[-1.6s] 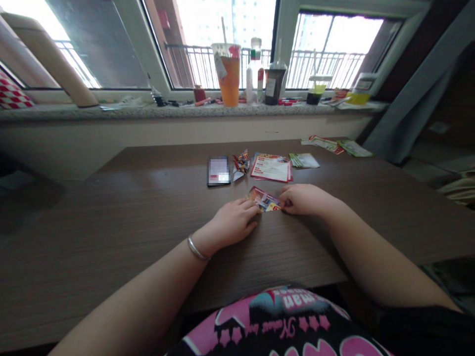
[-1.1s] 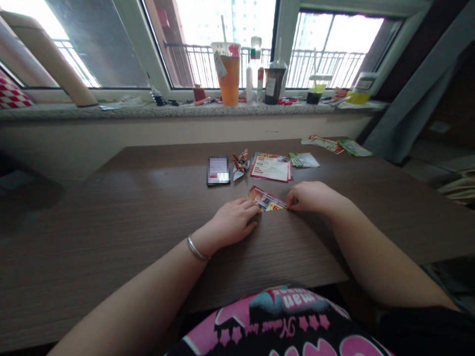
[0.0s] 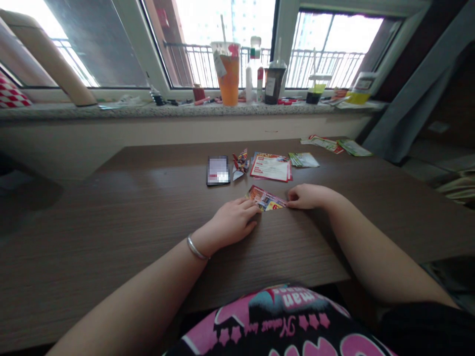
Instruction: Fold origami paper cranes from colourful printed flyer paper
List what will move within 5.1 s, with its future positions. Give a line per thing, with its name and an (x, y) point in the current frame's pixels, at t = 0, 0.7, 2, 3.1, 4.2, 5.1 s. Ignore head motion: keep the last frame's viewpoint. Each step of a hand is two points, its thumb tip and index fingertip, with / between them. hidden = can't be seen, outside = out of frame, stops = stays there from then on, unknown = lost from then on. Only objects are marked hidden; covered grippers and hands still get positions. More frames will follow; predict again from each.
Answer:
colourful printed flyer paper: (263, 199) (263, 199) (258, 197) (254, 193) (253, 196) (251, 197)
left hand: (255, 223)/(262, 215) (256, 222)/(262, 214) (257, 221)/(262, 213) (252, 216)/(258, 205) (229, 214)/(237, 219) (221, 215)/(226, 220)
right hand: (285, 205)/(292, 207) (289, 203)/(295, 205) (269, 208)/(266, 212) (266, 205)/(259, 205) stops

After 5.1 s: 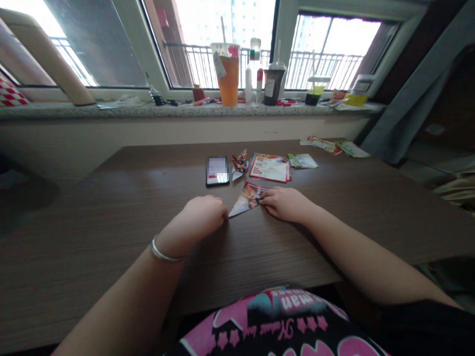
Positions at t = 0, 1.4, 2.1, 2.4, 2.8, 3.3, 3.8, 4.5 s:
colourful printed flyer paper: (249, 198) (256, 213) (256, 214) (257, 215) (256, 216) stops
left hand: (219, 215)/(224, 221) (257, 232)/(258, 206) unknown
right hand: (266, 206)/(260, 207) (260, 212)/(260, 187) (272, 196)/(275, 175) (274, 194)/(277, 174) (277, 192)/(276, 173) (274, 192)/(274, 175) (275, 188)/(269, 178) (260, 205)/(256, 200)

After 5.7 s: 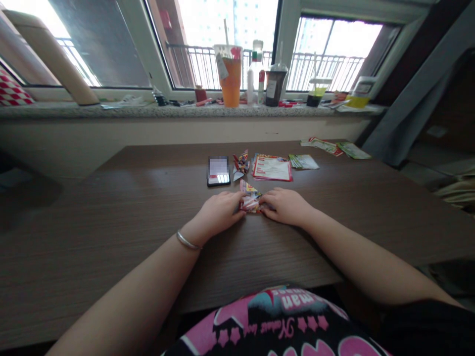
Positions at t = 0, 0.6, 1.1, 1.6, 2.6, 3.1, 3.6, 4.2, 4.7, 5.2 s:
left hand: (244, 212)/(245, 197) (244, 208)/(229, 176) (241, 207)/(247, 187) (242, 213)/(257, 208) (251, 220)/(261, 214) (252, 223)/(260, 214) (255, 242)/(260, 210) (255, 240)/(260, 211) (253, 226)/(253, 223) (247, 215)/(248, 217)
right hand: (262, 209)/(261, 205) (268, 197)/(269, 199) (275, 190)/(278, 194) (274, 193)/(278, 197) (269, 201)/(262, 198) (267, 204)/(260, 205) (268, 211)/(259, 205) (268, 219)/(260, 210) (266, 220)/(259, 212) (264, 215)/(261, 216)

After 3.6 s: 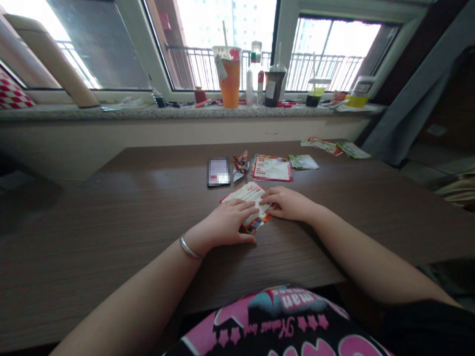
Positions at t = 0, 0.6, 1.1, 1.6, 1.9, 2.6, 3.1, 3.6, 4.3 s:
left hand: (255, 243)/(259, 212) (255, 241)/(259, 212) (253, 228)/(253, 224) (246, 216)/(248, 218) (249, 213)/(243, 215) (245, 209)/(239, 214) (243, 208)/(239, 211) (240, 207)/(236, 210) (239, 204)/(235, 208)
right hand: (267, 213)/(259, 206) (268, 220)/(260, 211) (266, 221)/(258, 213) (264, 216)/(261, 217) (263, 214)/(260, 215) (264, 208)/(259, 209) stops

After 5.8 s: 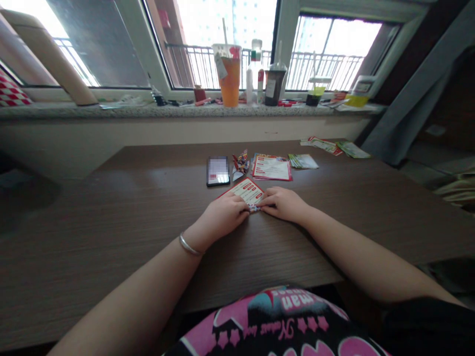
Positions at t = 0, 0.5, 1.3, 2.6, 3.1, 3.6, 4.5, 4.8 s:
right hand: (261, 209)/(256, 208) (262, 209)/(257, 208) (270, 208)/(266, 209) stops

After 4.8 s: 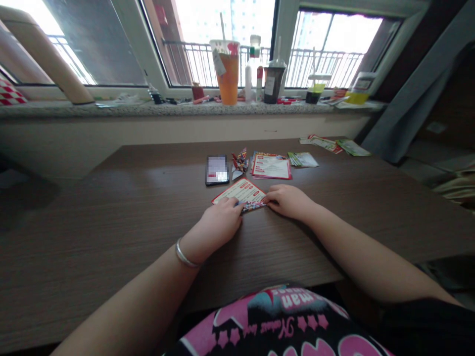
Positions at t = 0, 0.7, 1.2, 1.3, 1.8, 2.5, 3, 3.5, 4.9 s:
left hand: (241, 216)/(244, 211) (250, 215)/(253, 204) (256, 220)/(255, 207) (258, 221)/(257, 206) (258, 218)/(262, 204) (257, 220)/(261, 206) (257, 221)/(261, 208) (257, 221)/(260, 208) (251, 220)/(257, 209)
right hand: (268, 203)/(264, 204) (271, 204)/(267, 205) (273, 203)/(269, 205) (276, 202)/(271, 204) (271, 204)/(264, 205) (269, 206)/(265, 208) (279, 204)/(276, 207) (285, 199)/(281, 202) (267, 207)/(268, 211)

